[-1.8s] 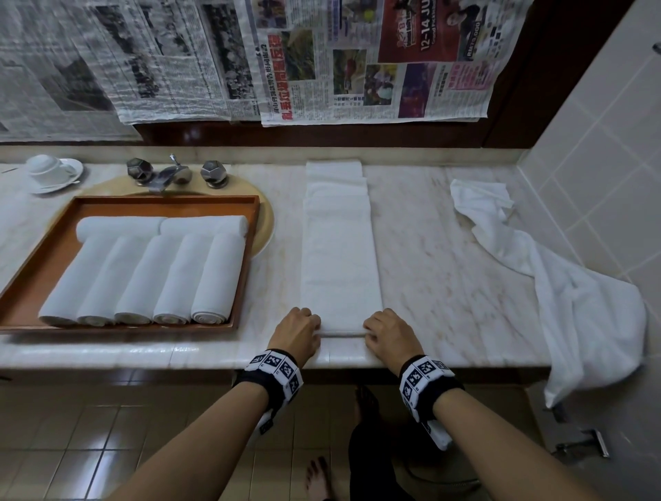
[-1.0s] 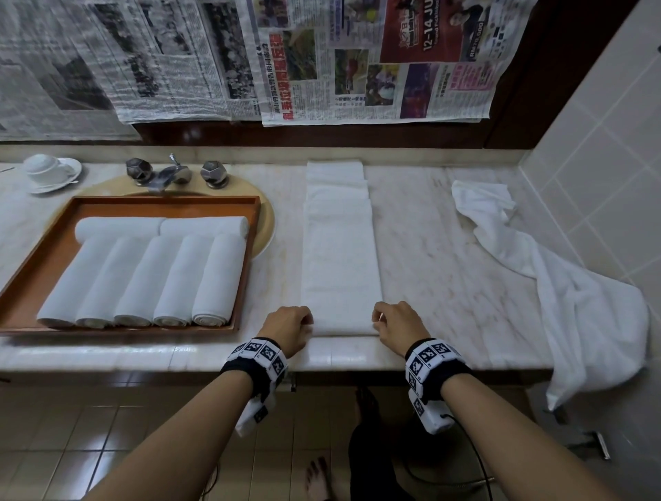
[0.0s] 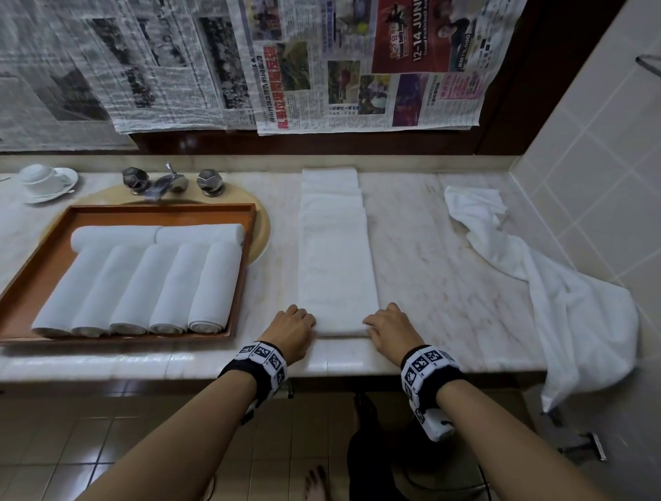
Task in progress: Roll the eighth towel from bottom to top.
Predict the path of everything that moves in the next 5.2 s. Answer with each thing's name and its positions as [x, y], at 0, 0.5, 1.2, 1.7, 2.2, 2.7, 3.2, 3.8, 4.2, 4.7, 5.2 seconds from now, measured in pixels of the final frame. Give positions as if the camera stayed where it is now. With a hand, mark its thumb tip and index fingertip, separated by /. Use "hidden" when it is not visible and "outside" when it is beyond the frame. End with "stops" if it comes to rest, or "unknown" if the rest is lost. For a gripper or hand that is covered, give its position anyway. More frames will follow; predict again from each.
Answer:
left hand: [313, 328]/[311, 321] [306, 321]/[312, 321] [302, 331]/[312, 327] [311, 322]/[315, 322] [318, 343]/[316, 341] [320, 328]/[320, 325] [322, 323]/[327, 321] [314, 344]/[328, 332] [322, 345]/[334, 322] [323, 336]/[335, 318] [322, 342]/[331, 332]
right hand: [370, 327]/[364, 324] [372, 324]/[369, 326] [374, 327]/[360, 322] [365, 319]/[359, 320] [363, 342]/[351, 327] [359, 327]/[352, 326] [354, 351]/[345, 332] [355, 355]/[343, 325] [354, 337]/[340, 315] [353, 362]/[343, 329] [362, 367]/[344, 329]

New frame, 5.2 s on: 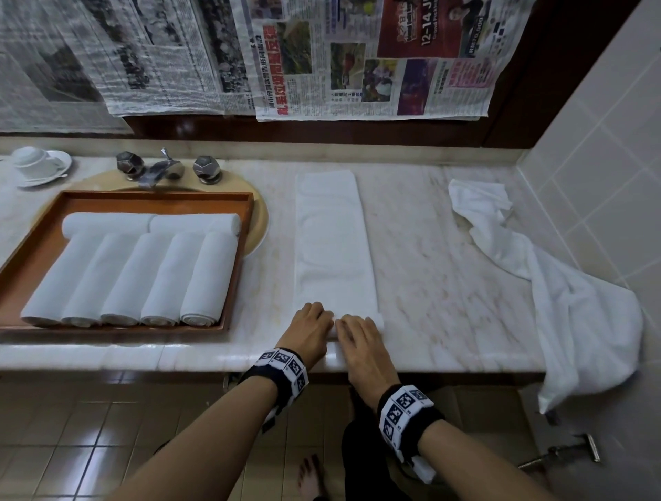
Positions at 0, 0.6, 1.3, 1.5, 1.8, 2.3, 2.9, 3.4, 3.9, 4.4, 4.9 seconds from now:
white towel: [334, 258] [333, 261] [333, 264] [333, 261] [333, 266] [334, 263] [334, 268] [332, 275] [333, 281] [332, 275] [329, 282]
left hand: [318, 337]/[327, 327] [318, 346]/[329, 323] [319, 353]/[332, 322] [321, 323]/[336, 304] [321, 359]/[334, 320] [325, 338]/[335, 305] [323, 328]/[335, 305] [322, 343]/[331, 318] [327, 346]/[338, 318] [323, 318]/[333, 301] [324, 313]/[330, 305]
right hand: [357, 363]/[341, 324] [354, 334]/[337, 314] [347, 337]/[341, 312] [350, 347]/[347, 313] [347, 321]/[344, 309] [359, 324]/[342, 305] [351, 336]/[344, 310] [343, 344]/[344, 315] [346, 320]/[338, 312] [356, 325]/[341, 303] [351, 339]/[342, 310]

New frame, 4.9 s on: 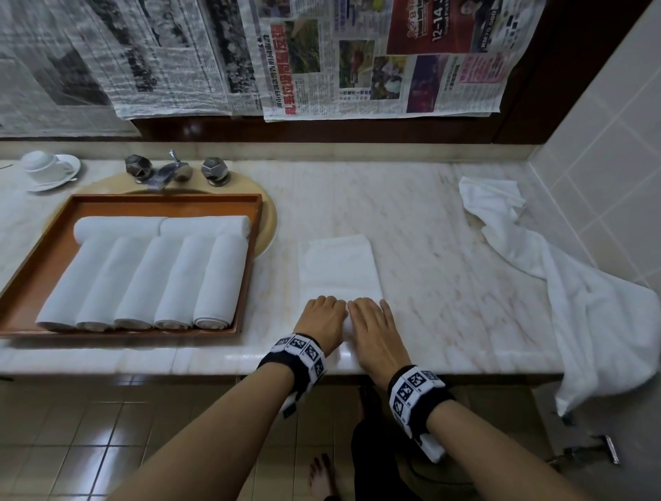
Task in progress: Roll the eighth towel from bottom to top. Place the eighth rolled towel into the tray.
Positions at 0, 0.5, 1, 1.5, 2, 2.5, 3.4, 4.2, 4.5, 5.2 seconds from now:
white towel: [341, 284] [341, 292] [342, 285] [342, 296] [339, 302] [336, 299] [309, 256] [216, 201] [218, 205] [204, 201]
left hand: [337, 315]/[342, 307] [327, 349]/[338, 320] [329, 310]/[342, 296] [333, 309]/[339, 299] [322, 345]/[326, 301] [329, 309]/[325, 286] [311, 275]/[301, 246] [193, 210]/[195, 204] [201, 214]/[204, 210] [214, 197]/[223, 185]
right hand: [364, 341]/[354, 312] [352, 319]/[348, 306] [354, 305]/[347, 293] [361, 349]/[352, 310] [346, 313]/[346, 297] [357, 329]/[345, 281] [304, 280]/[319, 255] [227, 230]/[250, 232] [229, 231]/[250, 234] [236, 229]/[250, 237]

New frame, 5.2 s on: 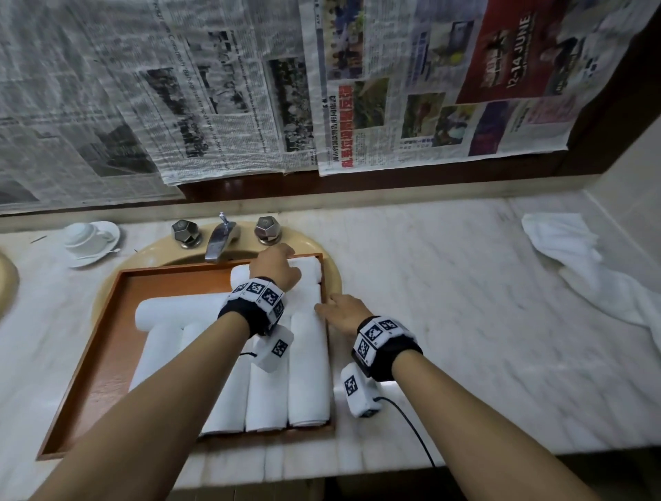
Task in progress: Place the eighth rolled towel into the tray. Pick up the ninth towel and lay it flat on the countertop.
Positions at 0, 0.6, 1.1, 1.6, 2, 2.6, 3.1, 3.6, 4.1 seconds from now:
white towel: [609, 284] [609, 284] [632, 310] outside [647, 114] [565, 115] [548, 104] [550, 94] [583, 66]
left hand: [288, 270]/[291, 253] [648, 343]/outside outside outside unknown
right hand: [317, 304]/[325, 307] outside outside outside unknown

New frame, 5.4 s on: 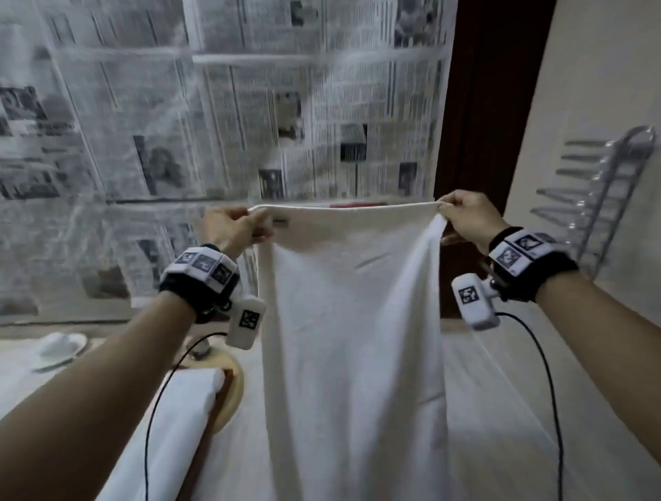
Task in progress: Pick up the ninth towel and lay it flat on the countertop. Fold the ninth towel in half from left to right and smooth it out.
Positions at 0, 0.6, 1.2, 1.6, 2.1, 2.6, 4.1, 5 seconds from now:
white towel: [354, 356] [349, 477] [349, 459] [344, 456] [345, 452] [340, 458] [341, 460] [343, 463]
left hand: [268, 210]/[269, 216] [322, 465]/[312, 436] [300, 455]/[281, 435] [301, 493]/[285, 462] outside/[308, 495] outside/[307, 500] [294, 451]/[272, 440] [326, 451]/[315, 427]
right hand: [439, 204]/[434, 209] [366, 473]/[374, 442] [414, 468]/[429, 443] [384, 499]/[392, 467] outside/[357, 483] outside/[348, 490] [385, 460]/[405, 439] [365, 456]/[372, 429]

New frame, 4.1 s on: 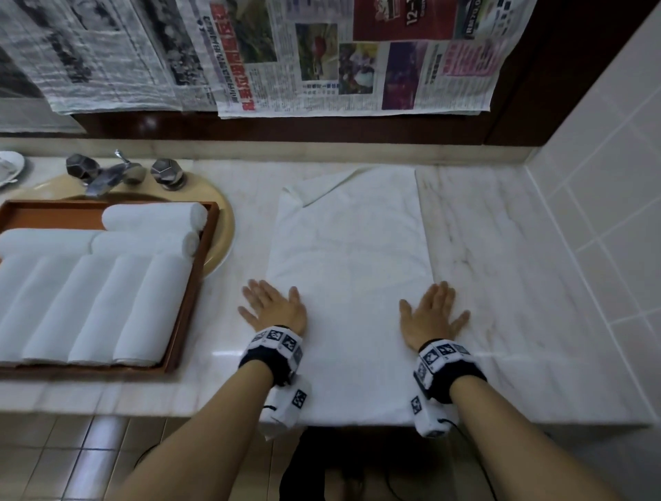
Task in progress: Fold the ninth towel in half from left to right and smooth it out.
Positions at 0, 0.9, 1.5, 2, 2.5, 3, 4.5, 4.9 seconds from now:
white towel: [351, 300] [354, 302] [357, 312] [349, 304] [348, 281] [346, 268] [351, 267] [349, 275]
left hand: [298, 291]/[273, 277] [335, 291]/[323, 266] [325, 264]/[306, 247] [325, 257]/[310, 233] [337, 222]/[319, 201] [344, 219]/[341, 202] [308, 202]/[298, 185] [343, 222]/[338, 205]
right hand: [402, 302]/[426, 282] [378, 296]/[389, 269] [392, 273]/[413, 251] [350, 250]/[358, 223] [345, 244]/[355, 218] [345, 232]/[357, 204] [396, 205]/[407, 189] [352, 243]/[352, 220]

